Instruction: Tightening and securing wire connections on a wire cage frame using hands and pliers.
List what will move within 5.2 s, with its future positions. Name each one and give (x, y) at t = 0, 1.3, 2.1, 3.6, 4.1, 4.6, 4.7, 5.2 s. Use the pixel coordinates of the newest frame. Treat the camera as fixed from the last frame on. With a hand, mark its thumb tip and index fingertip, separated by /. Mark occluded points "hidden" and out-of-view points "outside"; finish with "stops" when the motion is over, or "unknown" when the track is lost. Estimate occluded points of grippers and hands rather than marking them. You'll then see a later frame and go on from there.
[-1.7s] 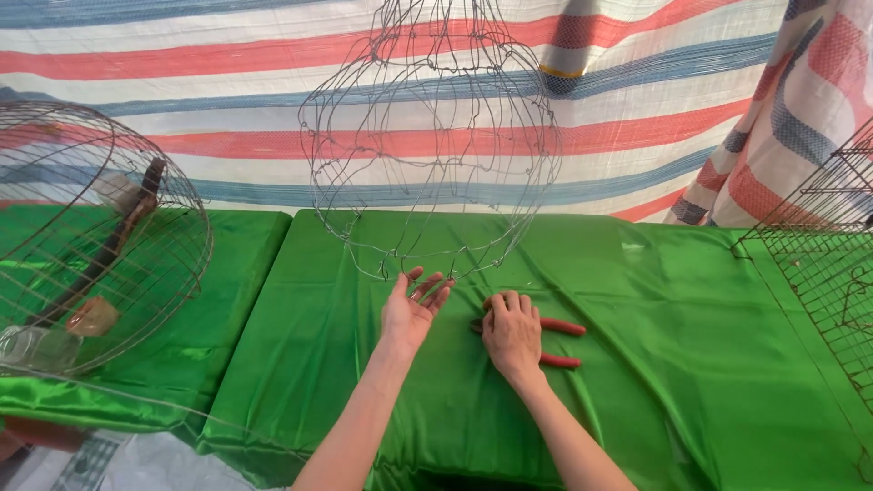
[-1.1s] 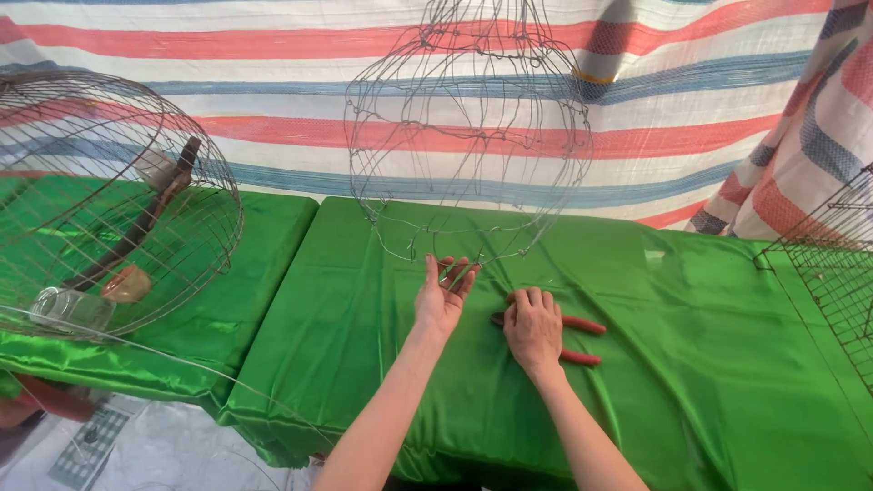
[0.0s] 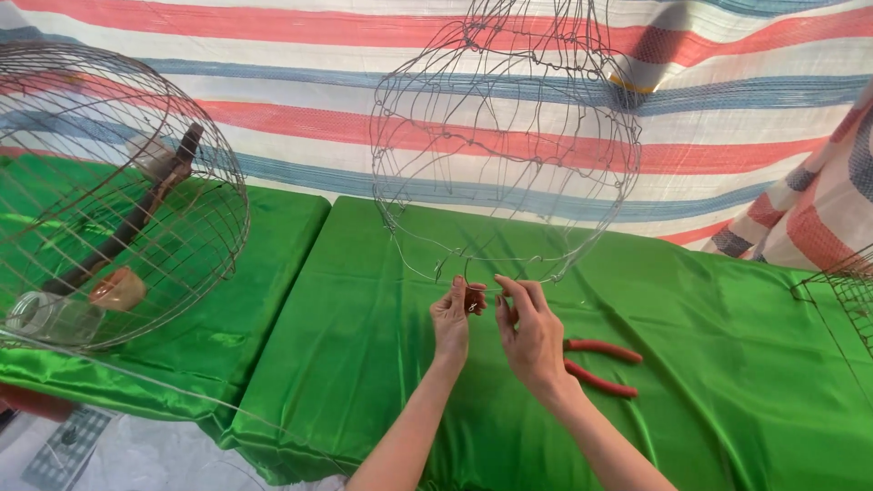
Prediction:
left hand: (459, 280)/(483, 289) (464, 290)/(480, 307) (472, 284)/(500, 295) (465, 261)/(465, 252) (465, 269)/(471, 261) (465, 273)/(473, 274) stops
right hand: (502, 300)/(497, 281) (459, 270)/(553, 227) (483, 270)/(558, 234) (489, 289)/(505, 258) (472, 264)/(489, 266) (482, 283)/(484, 279) (486, 286)/(488, 277) (507, 290)/(507, 276)

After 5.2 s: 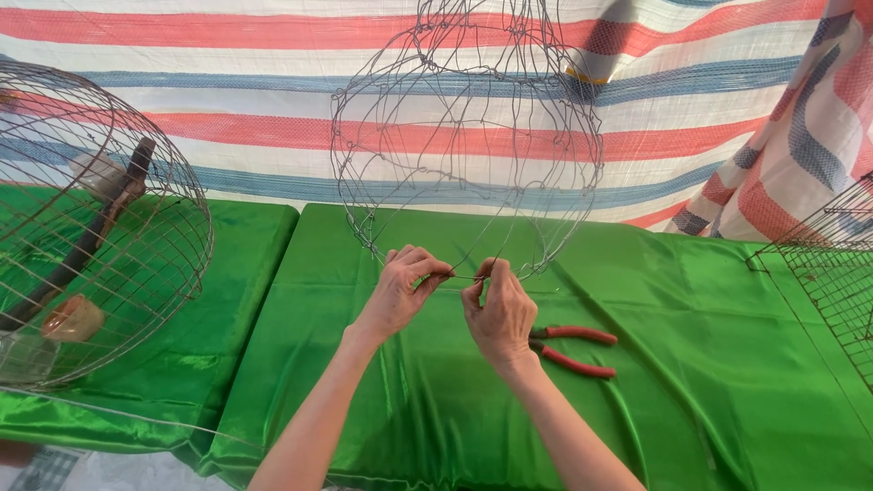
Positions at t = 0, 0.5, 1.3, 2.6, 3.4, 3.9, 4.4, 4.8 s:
left hand: (444, 274)/(452, 277) (442, 286)/(450, 275) (481, 297)/(480, 285) (471, 288)/(483, 298) (473, 291)/(482, 301) stops
right hand: (486, 286)/(484, 272) (483, 288)/(479, 277) (485, 288)/(481, 280) (557, 264)/(547, 240) (529, 260)/(535, 228) (532, 179)/(531, 171) (527, 175)/(515, 175) (522, 179)/(515, 185)

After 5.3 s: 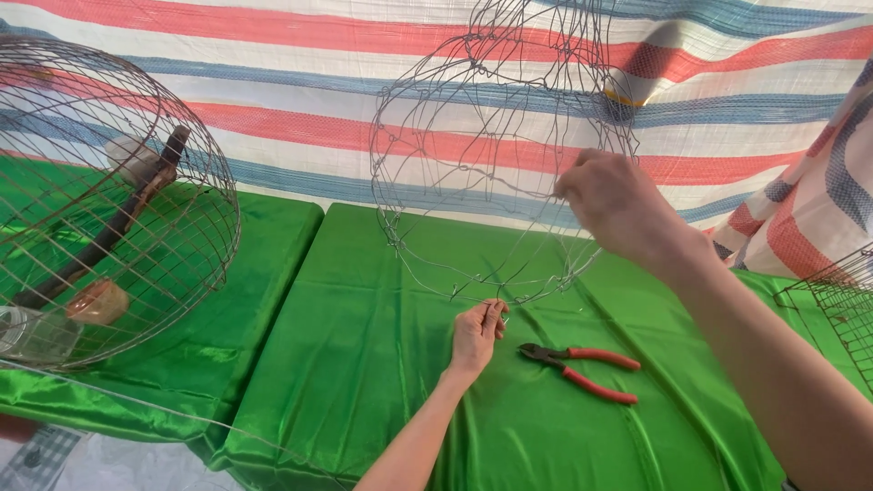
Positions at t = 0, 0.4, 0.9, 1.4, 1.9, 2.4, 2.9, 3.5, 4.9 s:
right hand: (568, 186)/(559, 206) (566, 202)/(556, 210) (567, 197)/(554, 205) (561, 195)/(547, 204) (564, 195)/(549, 202) (561, 202)/(558, 198) (630, 237)/(609, 223) (574, 288)/(559, 267) (586, 36)/(590, 41)

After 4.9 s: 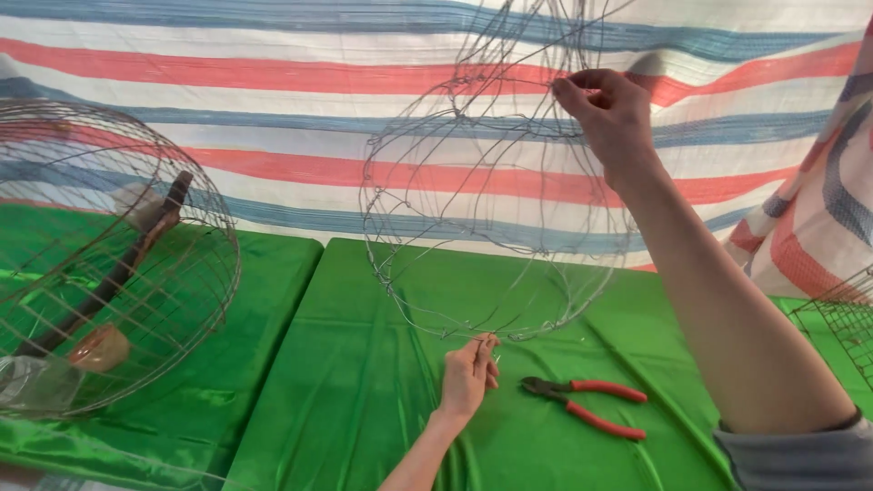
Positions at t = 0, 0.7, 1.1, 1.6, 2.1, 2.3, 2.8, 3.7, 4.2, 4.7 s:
bell-shaped wire cage frame: (496, 184) (530, 224) (533, 229) (528, 231) (531, 235) (530, 237) (532, 235) (534, 224) stops
left hand: (490, 343)/(502, 343) (498, 385)/(511, 379) (494, 383)/(504, 383) (493, 383)/(505, 387) (495, 383)/(505, 383) (495, 383)/(506, 383) (496, 385)/(505, 383) (493, 376)/(503, 380) (496, 376)/(504, 388) (496, 377)/(506, 388)
right hand: (556, 83)/(561, 87) (614, 151)/(640, 147) (625, 162)/(616, 162) (620, 164)/(604, 162) (623, 170)/(605, 165) (624, 173)/(606, 164) (618, 175)/(609, 161) (521, 399)/(519, 353) (501, 358)/(496, 356) (509, 356)/(499, 353)

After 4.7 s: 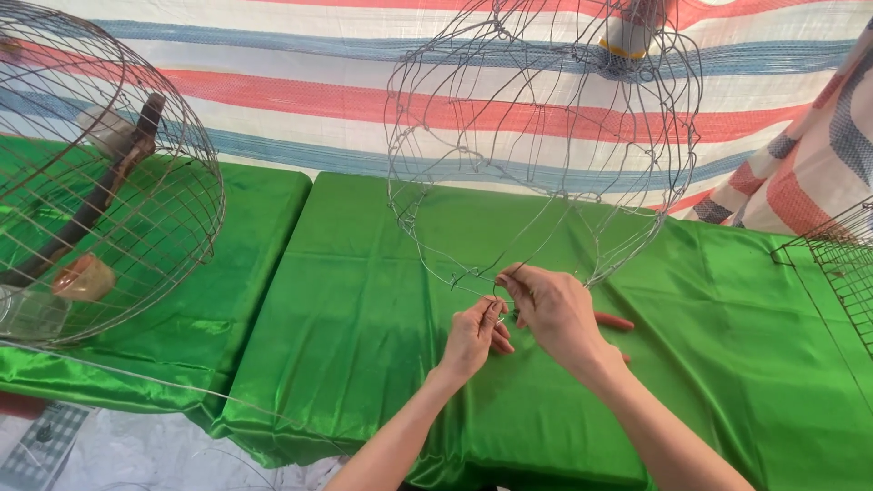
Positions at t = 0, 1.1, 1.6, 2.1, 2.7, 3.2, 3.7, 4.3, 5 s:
left hand: (497, 306)/(506, 317) (498, 308)/(507, 328) (501, 307)/(502, 334) (499, 310)/(512, 330) (497, 307)/(502, 334) (495, 306)/(507, 332) (497, 303)/(511, 331) (494, 302)/(506, 322) (494, 300)/(505, 315)
right hand: (511, 282)/(501, 281) (514, 305)/(508, 268) (502, 340)/(498, 314) (559, 315)/(593, 298) (484, 288)/(554, 266) (494, 286)/(556, 267) (494, 289)/(579, 263) (586, 306)/(620, 289) (556, 300)/(578, 271)

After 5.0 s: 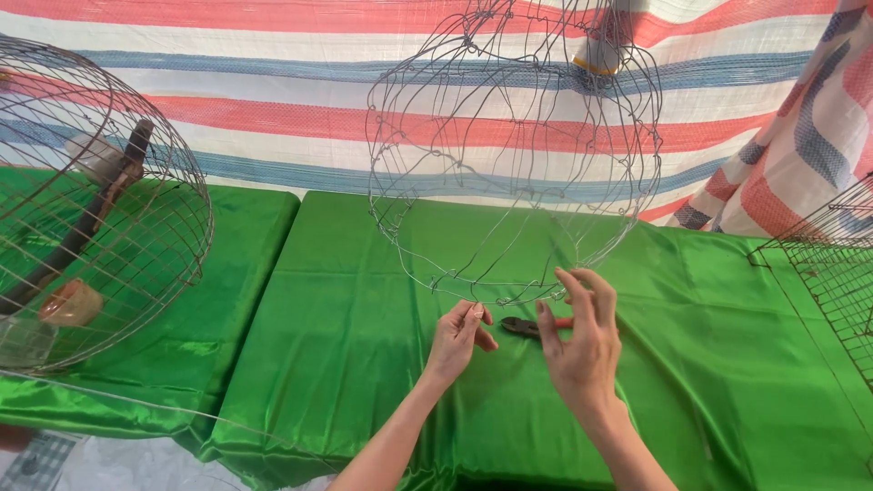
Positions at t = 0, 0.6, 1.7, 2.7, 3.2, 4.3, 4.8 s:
left hand: (480, 308)/(491, 323) (481, 308)/(490, 326) (480, 306)/(488, 328) (482, 310)/(486, 333) (481, 315)/(483, 339) (480, 310)/(480, 340) (480, 302)/(473, 336)
right hand: (537, 306)/(557, 277) (515, 295)/(527, 283) (527, 298)/(540, 258) (490, 317)/(477, 309) (491, 327)/(475, 315) (480, 328)/(484, 313) (480, 323)/(482, 301)

